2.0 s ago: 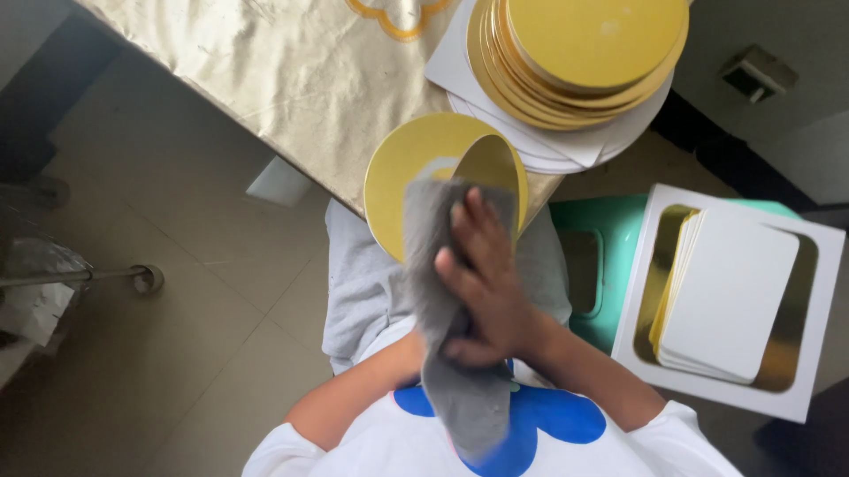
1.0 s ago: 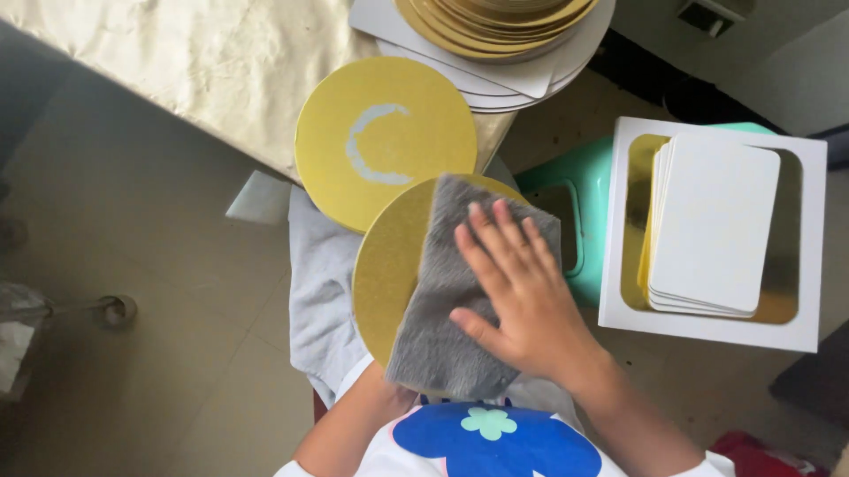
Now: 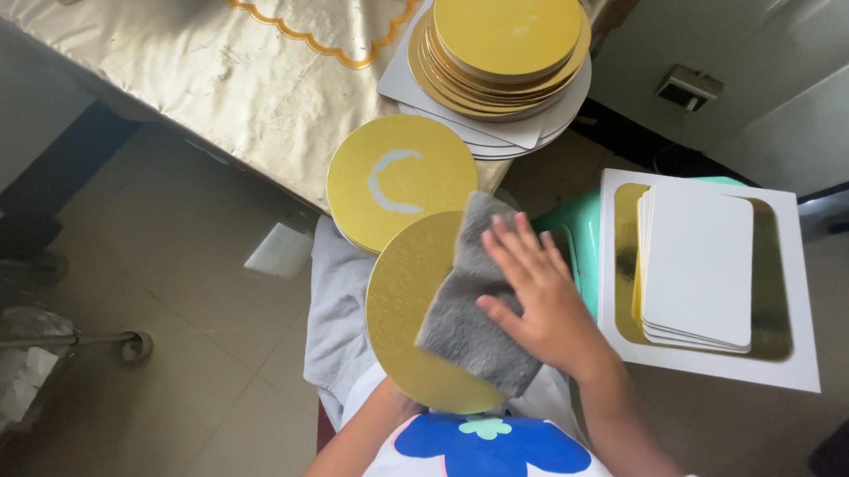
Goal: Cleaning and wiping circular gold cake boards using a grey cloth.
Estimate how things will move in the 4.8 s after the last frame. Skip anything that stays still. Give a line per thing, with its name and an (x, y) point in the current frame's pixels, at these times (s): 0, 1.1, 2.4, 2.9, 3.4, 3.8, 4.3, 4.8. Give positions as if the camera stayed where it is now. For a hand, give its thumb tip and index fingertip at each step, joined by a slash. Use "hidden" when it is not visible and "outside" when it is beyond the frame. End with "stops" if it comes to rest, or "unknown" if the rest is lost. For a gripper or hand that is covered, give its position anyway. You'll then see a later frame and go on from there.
grey cloth: (486, 294) (487, 292) (495, 288) (495, 288) (503, 286) (494, 282) (487, 289) (497, 279)
round gold cake board: (451, 311) (467, 317) (475, 295) (475, 297) (463, 309) (466, 314) (463, 325) (474, 330)
left hand: (442, 316)/(470, 304) (452, 322)/(471, 310) (430, 297)/(448, 262) (465, 317)/(469, 279) (464, 323)/(475, 299) (469, 320)/(476, 295) (429, 375)/(435, 347) (415, 383)/(420, 349)
right hand: (475, 307)/(481, 238) (474, 296)/(484, 228) (462, 319)/(479, 235) (473, 311)/(493, 236) (491, 303)/(513, 231) (477, 309)/(492, 232) (473, 314)/(484, 235) (493, 291)/(508, 215)

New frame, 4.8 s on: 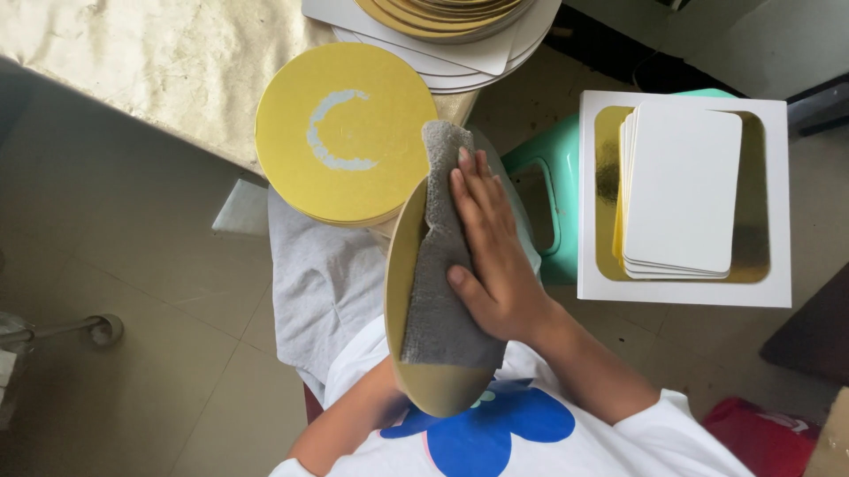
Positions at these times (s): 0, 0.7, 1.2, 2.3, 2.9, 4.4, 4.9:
grey cloth: (454, 254) (443, 298) (450, 239) (438, 298) (455, 252) (436, 290) (439, 294)
round gold cake board: (444, 291) (445, 277) (427, 271) (436, 265) (432, 271) (445, 268) (453, 278)
left hand: (386, 355)/(389, 317) (437, 289)/(431, 243) (438, 299)/(428, 245) (424, 288)/(434, 251) (428, 282)/(436, 241) (432, 285)/(425, 239) (416, 287)/(424, 251)
right hand: (450, 270)/(462, 174) (429, 347)/(429, 250) (430, 267)/(444, 179) (411, 336)/(416, 250) (435, 278)/(447, 192) (410, 327)/(407, 239) (415, 324)/(409, 239)

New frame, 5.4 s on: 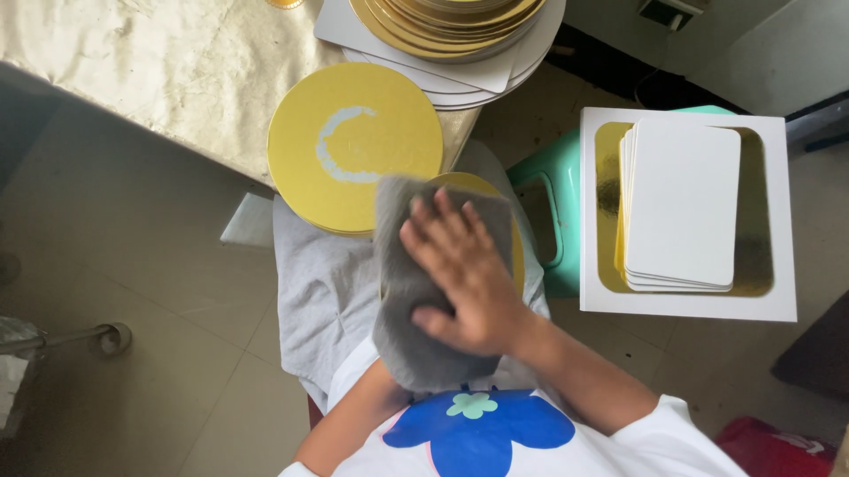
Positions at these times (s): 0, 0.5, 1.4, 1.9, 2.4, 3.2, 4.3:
grey cloth: (438, 278) (437, 265) (450, 280) (434, 309) (466, 264) (466, 267) (430, 302)
round gold cake board: (451, 276) (451, 280) (448, 292) (450, 290) (450, 295) (448, 296) (431, 281)
left hand: (409, 291)/(421, 255) (412, 288)/(420, 252) (430, 299)/(432, 257) (445, 305)/(444, 265) (429, 302)/(466, 285) (432, 308)/(448, 281) (397, 299)/(403, 266)
right hand: (415, 305)/(414, 222) (415, 283)/(416, 203) (434, 297)/(433, 220) (419, 350)/(412, 274) (472, 260)/(486, 193) (470, 258)/(482, 198) (412, 333)/(402, 255)

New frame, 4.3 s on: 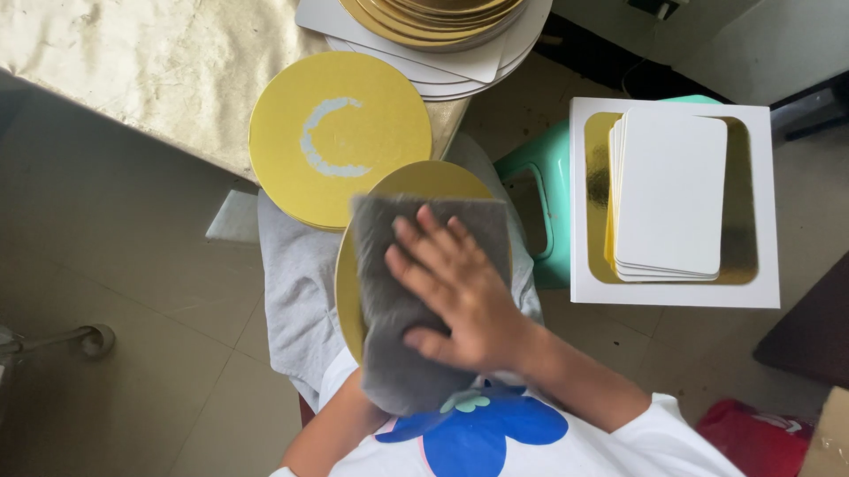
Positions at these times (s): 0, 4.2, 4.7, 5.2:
grey cloth: (424, 298) (404, 268) (399, 283) (371, 298)
round gold cake board: (424, 276) hidden hidden (353, 249)
right hand: (406, 330)/(395, 251) (381, 310)/(370, 219) (381, 323)/(360, 228) (375, 349)/(349, 266)

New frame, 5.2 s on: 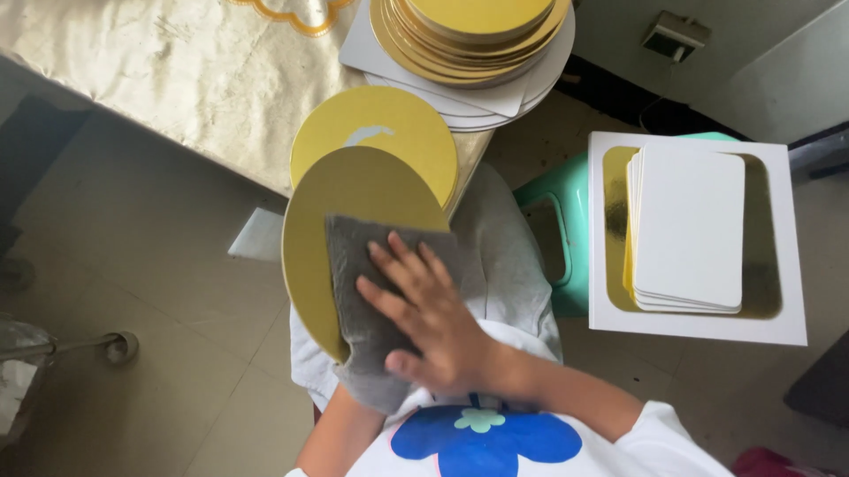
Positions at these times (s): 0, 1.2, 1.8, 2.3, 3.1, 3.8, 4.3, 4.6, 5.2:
grey cloth: (387, 305) (449, 272) (516, 271) (533, 322) (479, 263) (498, 264) (486, 276) (448, 334) (496, 316)
round gold cake board: (371, 262) (409, 272) (450, 271) (471, 261) (475, 318) (476, 356) (476, 346) (464, 322) (503, 333)
left hand: (382, 299)/(382, 257) (395, 308)/(421, 289) (383, 277)/(424, 246) (386, 257)/(400, 208) (430, 290)/(447, 258) (471, 337)/(485, 245) (493, 327)/(494, 254) (456, 308)/(471, 256) (501, 333)/(523, 248)
right hand: (389, 352)/(368, 275) (443, 296)/(440, 225) (551, 250)/(532, 226) (550, 361)/(549, 287) (520, 213)/(554, 173) (480, 313)/(524, 222) (487, 322)/(515, 227) (456, 396)/(472, 312) (497, 329)/(528, 256)

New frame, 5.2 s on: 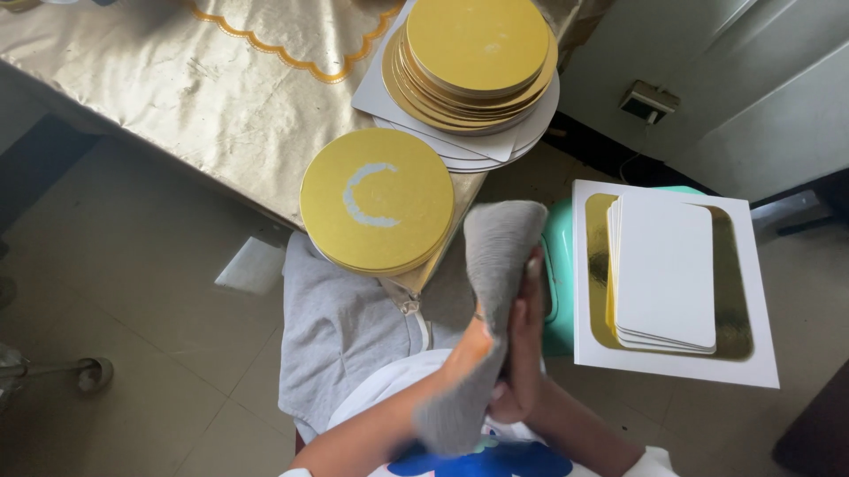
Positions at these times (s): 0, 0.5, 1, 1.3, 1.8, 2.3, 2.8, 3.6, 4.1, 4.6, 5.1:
grey cloth: (491, 315) (520, 330) (539, 335) (529, 284) (546, 262) (443, 273) (479, 292) (438, 330) (413, 353) (435, 315) (527, 359)
round gold cake board: (496, 338) (494, 330) (511, 331) (510, 328) (519, 333) (460, 328) (481, 334) (490, 305) (438, 309) (426, 319) (460, 271)
left hand: (495, 335)/(514, 262) (482, 329)/(499, 240) (496, 329)/(510, 245) (490, 319)/(510, 243) (497, 318)/(514, 239) (474, 303)/(461, 233) (461, 318)/(457, 265) (501, 308)/(475, 231) (444, 312)/(436, 257) (431, 311)/(435, 269) (508, 301)/(484, 221)
right hand: (491, 331)/(521, 260) (543, 304)/(557, 240) (522, 312)/(515, 258) (489, 328)/(499, 263) (462, 372)/(465, 279) (470, 321)/(465, 228) (463, 383)/(484, 272) (465, 348)/(472, 246) (426, 419)/(415, 342) (457, 342)/(453, 261) (516, 314)/(487, 280)

